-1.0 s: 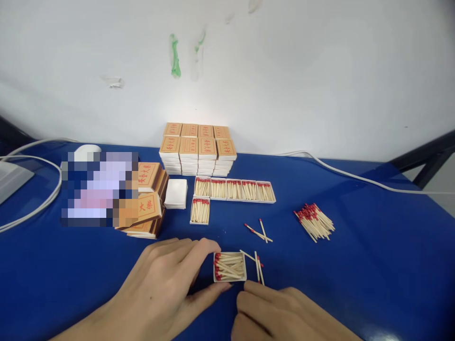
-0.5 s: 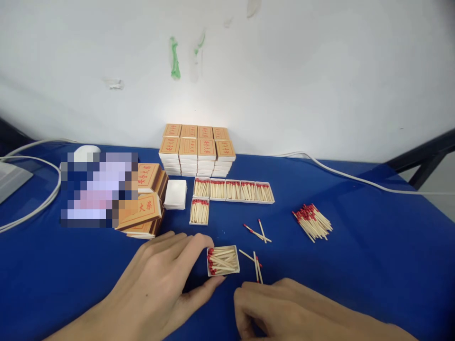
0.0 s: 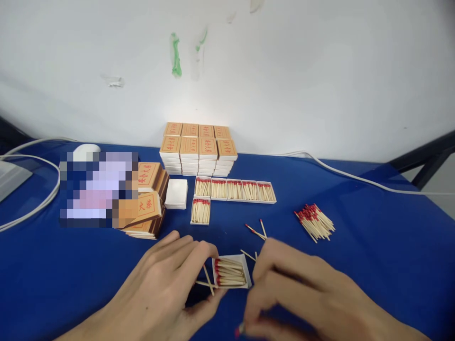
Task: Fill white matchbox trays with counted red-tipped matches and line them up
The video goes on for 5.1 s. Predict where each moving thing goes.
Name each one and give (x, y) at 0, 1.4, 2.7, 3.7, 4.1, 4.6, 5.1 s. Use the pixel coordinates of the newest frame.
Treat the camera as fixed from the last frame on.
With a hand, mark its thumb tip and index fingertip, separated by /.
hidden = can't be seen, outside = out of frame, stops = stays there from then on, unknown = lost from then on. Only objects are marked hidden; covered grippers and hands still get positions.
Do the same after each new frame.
white tray of matches: (231, 272) (241, 270) (238, 275) (242, 270) (247, 268) (242, 270) (230, 275)
red-tipped match: (258, 267) (258, 267) (255, 261) (257, 250) (259, 250) (261, 251) hidden
red-tipped match: (262, 273) (262, 273) hidden (263, 249) (263, 248) (263, 247) hidden
left hand: (217, 271)/(219, 264) (231, 262)/(230, 282) (218, 261)/(227, 280) (232, 253)/(241, 260) (236, 264)/(238, 264) (235, 281)/(237, 268) (227, 276)/(232, 267)
right hand: (246, 315)/(250, 321) (257, 234)/(252, 242) (267, 260)/(268, 271) (269, 247)/(268, 255) (272, 246)/(269, 254) (269, 243)/(270, 252) (244, 274)/(236, 284)

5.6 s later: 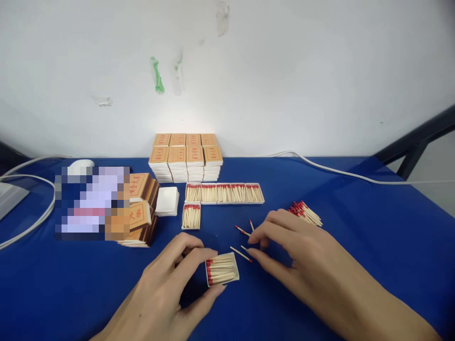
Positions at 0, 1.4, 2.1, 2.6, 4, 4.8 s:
red-tipped match: (241, 254) (244, 244) (218, 273) (217, 276) (222, 264) hidden
left hand: (213, 273)/(220, 258) (218, 276)/(220, 260) (213, 279)/(224, 287) (203, 277)/(219, 286) (209, 276)/(224, 253) (207, 278)/(224, 258)
right hand: (256, 245)/(254, 251) (254, 244)/(255, 256) (229, 274)/(224, 269) (234, 274)/(230, 282) (238, 256)/(240, 271) (247, 232)/(246, 239)

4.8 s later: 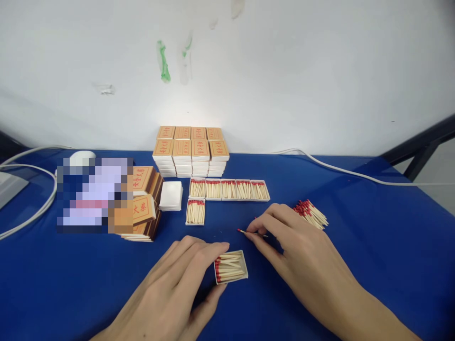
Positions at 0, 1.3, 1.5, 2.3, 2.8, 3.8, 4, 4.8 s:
red-tipped match: (245, 233) (244, 241) (243, 246) (264, 223) (256, 225) (255, 226) (256, 224) (235, 247)
red-tipped match: (255, 222) (255, 222) (255, 222) (255, 222) (255, 222) (251, 228) (253, 224) (232, 246)
left hand: (212, 274)/(230, 255) (216, 276)/(232, 254) (214, 275)/(232, 254) (211, 277)/(231, 253) (212, 275)/(230, 251) (211, 279)/(231, 252) (212, 274)/(231, 248) (213, 271)/(226, 240)
right hand: (251, 229)/(251, 236) (248, 238)/(250, 242) (250, 242)/(252, 254) (260, 214)/(269, 229) (252, 218)/(265, 233) (253, 220)/(267, 234) (255, 222)/(265, 232) (245, 244)/(245, 253)

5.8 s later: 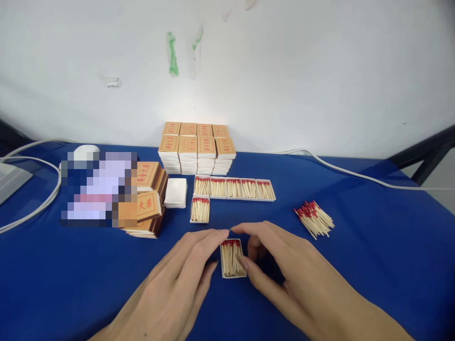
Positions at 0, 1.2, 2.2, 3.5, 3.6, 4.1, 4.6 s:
white tray of matches: (232, 259) (236, 244) (221, 218) (217, 210) stops
empty white tray: (176, 190) (176, 190) (176, 190) (176, 190) (176, 189) (177, 190) (242, 267)
left hand: (208, 264)/(230, 237) (211, 267)/(225, 241) (200, 264)/(213, 250) (168, 214)/(177, 197) (168, 215)/(178, 201) (166, 216)/(181, 205) (202, 299)/(240, 279)
right hand: (246, 257)/(233, 236) (242, 257)/(232, 231) (232, 231)/(225, 205) (230, 228)/(228, 199) (234, 230)/(231, 199) (238, 234)/(233, 199) (248, 223)/(238, 197)

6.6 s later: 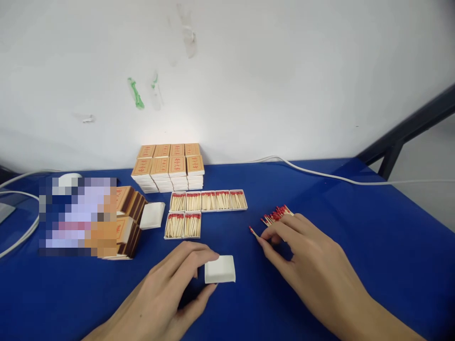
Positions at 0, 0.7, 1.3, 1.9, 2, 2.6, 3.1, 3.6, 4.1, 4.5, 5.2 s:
empty white tray: (220, 269) (218, 274) stops
red-tipped match: (255, 234) (250, 237) (246, 240) stops
red-tipped match: hidden hidden hidden (265, 226) (260, 229) (251, 240) stops
red-tipped match: hidden hidden hidden hidden hidden hidden (268, 221) (262, 230) (257, 239) (253, 239) (250, 240)
left hand: (207, 279)/(220, 261) (207, 283)/(218, 268) stops
right hand: (265, 232)/(269, 245) (251, 229)/(261, 242) (274, 222)/(279, 231) (269, 224)/(279, 236) (265, 226)/(275, 238) (254, 232)/(263, 245) (269, 221)/(270, 227) (269, 227)/(277, 238) (263, 225)/(266, 232) (258, 232)/(260, 236) (280, 222)/(286, 232)

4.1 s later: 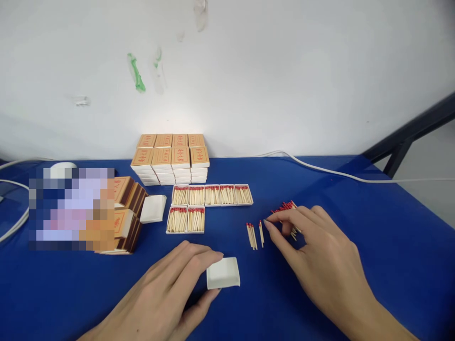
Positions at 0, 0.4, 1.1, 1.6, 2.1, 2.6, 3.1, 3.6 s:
red-tipped match: hidden hidden (276, 218) (275, 219) (272, 221) (265, 220) (261, 228) (260, 235)
right hand: (269, 220)/(270, 227) (263, 227)/(265, 231) (288, 217)/(292, 227) (291, 224)/(299, 241) (282, 228)/(288, 238) (271, 216)/(282, 226) (265, 226)/(275, 238) (263, 228)/(274, 244)

